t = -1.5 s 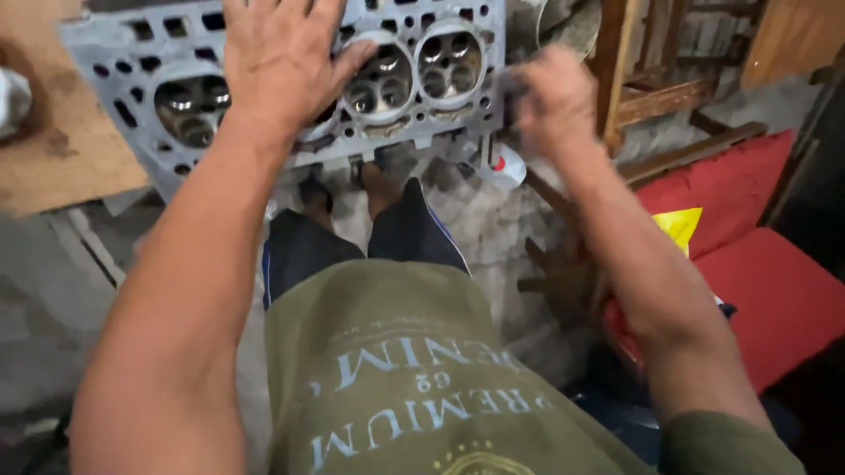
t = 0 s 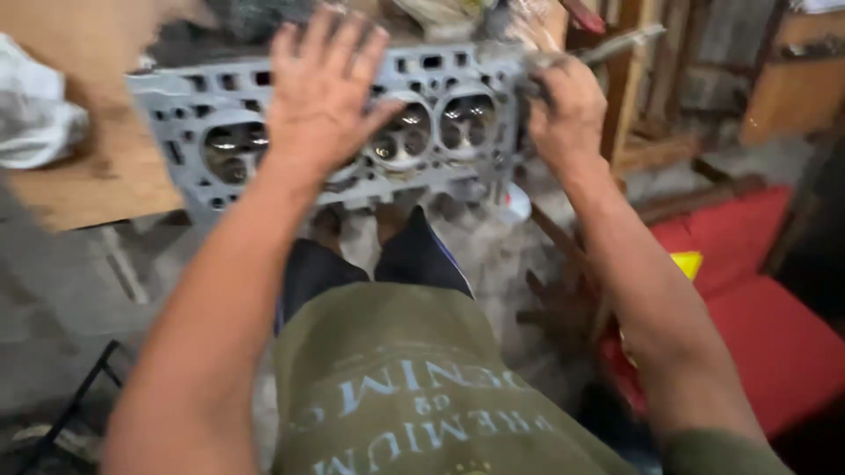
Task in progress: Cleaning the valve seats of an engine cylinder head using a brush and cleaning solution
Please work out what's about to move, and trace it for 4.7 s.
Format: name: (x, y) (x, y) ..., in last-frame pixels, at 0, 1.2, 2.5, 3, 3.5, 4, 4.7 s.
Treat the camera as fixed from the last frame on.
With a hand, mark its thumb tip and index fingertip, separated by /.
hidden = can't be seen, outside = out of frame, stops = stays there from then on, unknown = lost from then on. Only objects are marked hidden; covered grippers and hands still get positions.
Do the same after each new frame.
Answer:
dark grey rag: (532, 87) (489, 77) (458, 171) (476, 164) (376, 174) (346, 183) (262, 264)
left hand: (403, 103)/(380, 30) (407, 101)/(387, 30) (394, 83)/(391, 48) unknown
right hand: (539, 93)/(534, 74) (505, 80)/(502, 71) (483, 166)/(464, 164) (482, 169)/(468, 153) (395, 176)/(390, 166) (347, 186)/(340, 183) (230, 307)/(233, 291)

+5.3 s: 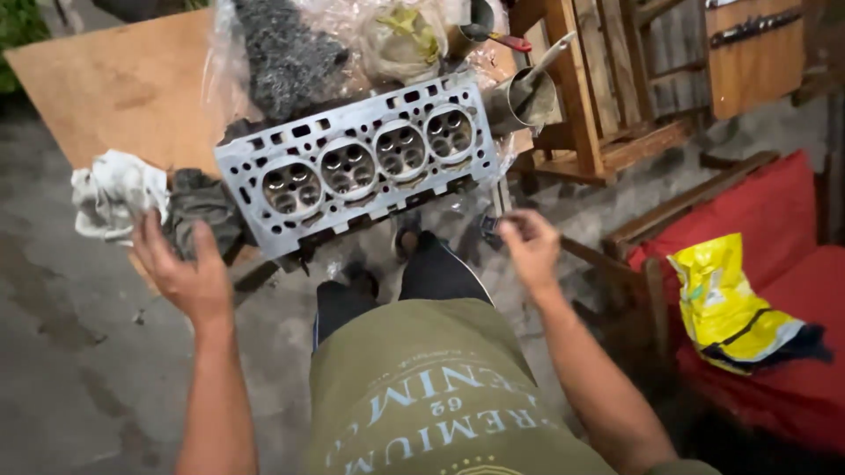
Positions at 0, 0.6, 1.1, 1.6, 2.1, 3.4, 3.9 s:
paintbrush with red and yellow handle: (496, 37) (491, 27) outside (524, 9) (512, 87) (451, 132) (422, 129)
left hand: (198, 225)/(156, 213) (385, 237)/(370, 217) (384, 229)/(369, 213) (360, 236)/(345, 223) (317, 239)/(278, 217) stops
right hand: (500, 223)/(501, 216) (478, 44)/(491, 19) (513, 5)/(514, 4) (522, 6)/(541, 9) (511, 91)/(514, 89) (455, 129)/(453, 127) (423, 134)/(424, 136)

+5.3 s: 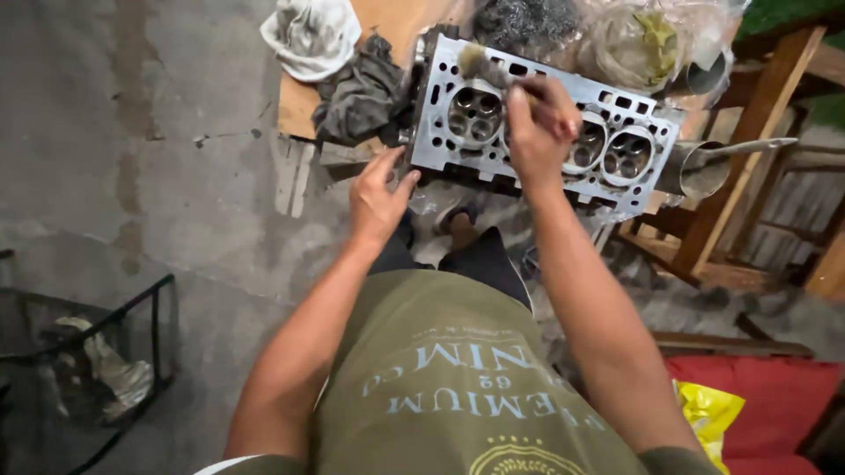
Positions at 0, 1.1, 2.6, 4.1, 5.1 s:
paintbrush with red and yellow handle: (518, 92) (519, 121) (516, 129) (523, 101) (555, 125)
right hand: (515, 100)/(513, 98) (506, 122)/(503, 124) (502, 128)/(504, 129) (504, 112)/(499, 107) (540, 115)/(539, 117)

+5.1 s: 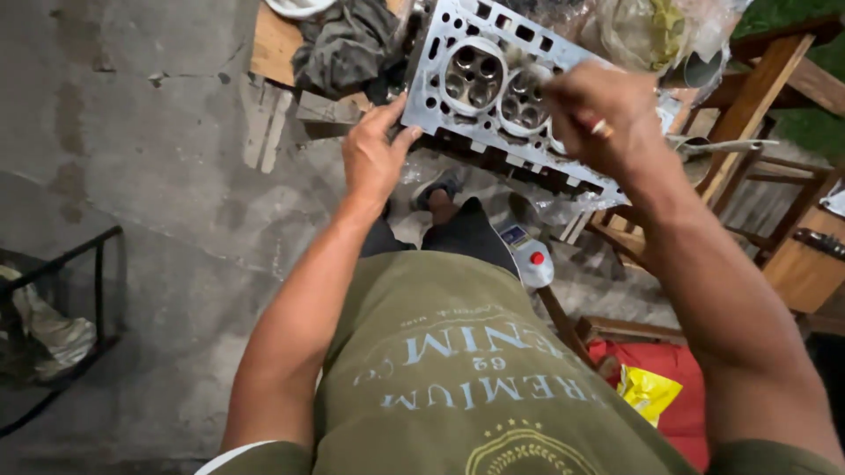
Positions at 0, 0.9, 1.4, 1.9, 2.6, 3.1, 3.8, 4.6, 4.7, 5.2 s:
paintbrush with red and yellow handle: (560, 95) (494, 108) (580, 158) (573, 105) (592, 117) (575, 92) (810, 94) (750, 81) (791, 114) (618, 155)
left hand: (418, 134)/(406, 97) (419, 135)/(407, 96) (416, 136)/(404, 103) (409, 130)/(399, 101) (410, 129)/(396, 99) (406, 136)/(394, 105) (398, 135)/(380, 107) (404, 130)/(389, 101) stops
right hand: (545, 82)/(545, 84) (487, 110)/(481, 100) (564, 158)/(561, 151) (558, 104)/(556, 99) (567, 117)/(562, 114) (562, 100)/(560, 109) (806, 87)/(811, 87) (752, 77)/(755, 79) (794, 103)/(803, 105) (614, 150)/(613, 139)

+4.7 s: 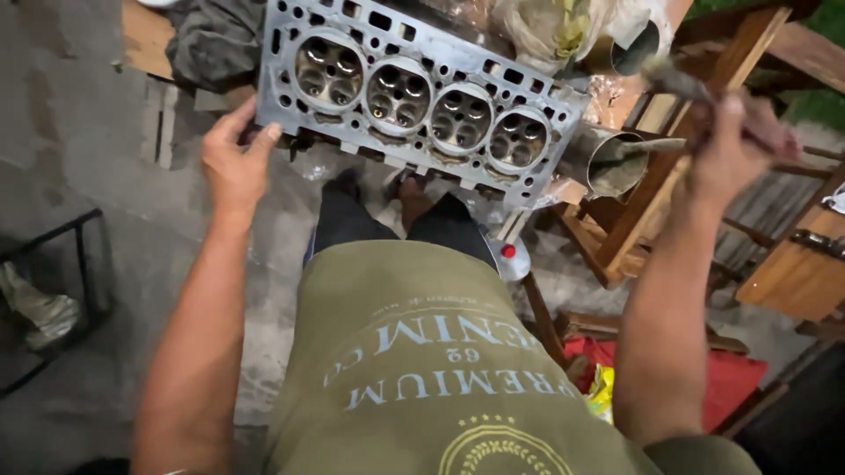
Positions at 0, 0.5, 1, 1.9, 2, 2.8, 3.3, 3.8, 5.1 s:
paintbrush with red and yellow handle: (720, 108) (494, 158) (484, 155) (495, 163) (500, 140) (526, 160) (537, 161) (492, 125) (627, 105)
right hand: (722, 96)/(734, 98) (489, 153)/(488, 140) (482, 152)/(472, 143) (489, 157)/(483, 151) (489, 144)/(485, 137) (518, 163)/(517, 155) (536, 153)/(535, 142) (480, 129)/(477, 120) (609, 102)/(621, 97)

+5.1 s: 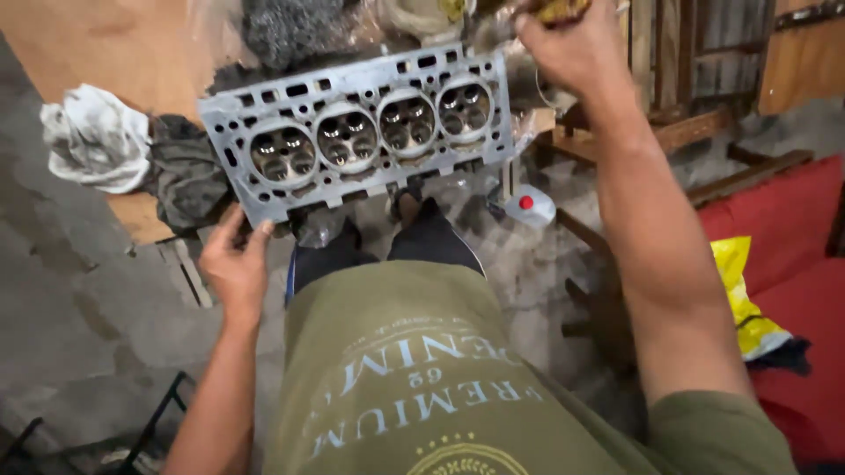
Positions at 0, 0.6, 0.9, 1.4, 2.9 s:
paintbrush with red and yellow handle: (531, 16) outside (453, 22) (422, 28) (283, 54)
right hand: (514, 23)/(522, 12) (475, 16)/(467, 13) (447, 33)/(445, 25) (411, 32)/(400, 18) (289, 61)/(298, 71)

